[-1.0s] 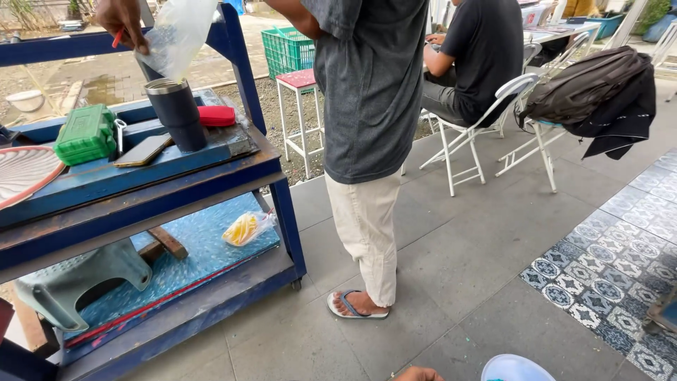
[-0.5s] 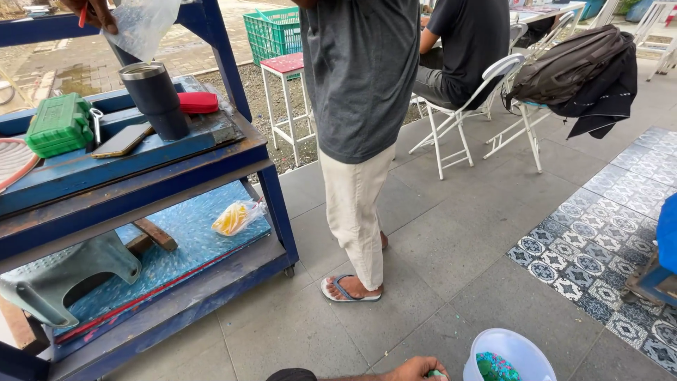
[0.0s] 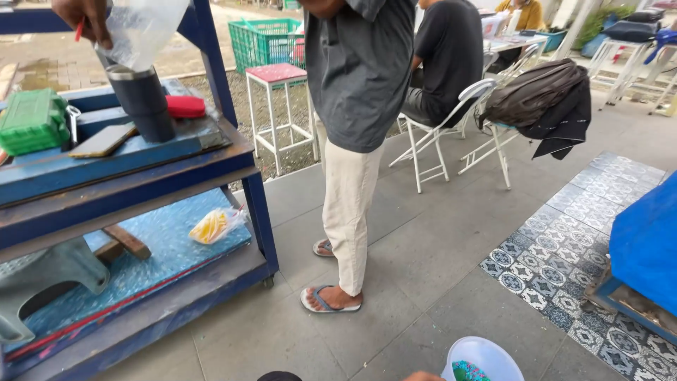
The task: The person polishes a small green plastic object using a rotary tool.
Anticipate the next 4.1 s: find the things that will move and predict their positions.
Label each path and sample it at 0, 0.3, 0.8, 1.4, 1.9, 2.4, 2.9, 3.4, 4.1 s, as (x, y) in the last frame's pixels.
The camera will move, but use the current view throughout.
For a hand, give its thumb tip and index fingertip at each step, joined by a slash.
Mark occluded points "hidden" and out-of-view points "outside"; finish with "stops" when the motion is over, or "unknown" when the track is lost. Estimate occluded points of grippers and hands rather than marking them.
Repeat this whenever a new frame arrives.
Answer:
left hand: (455, 363)/(456, 360) outside outside outside outside outside outside outside outside

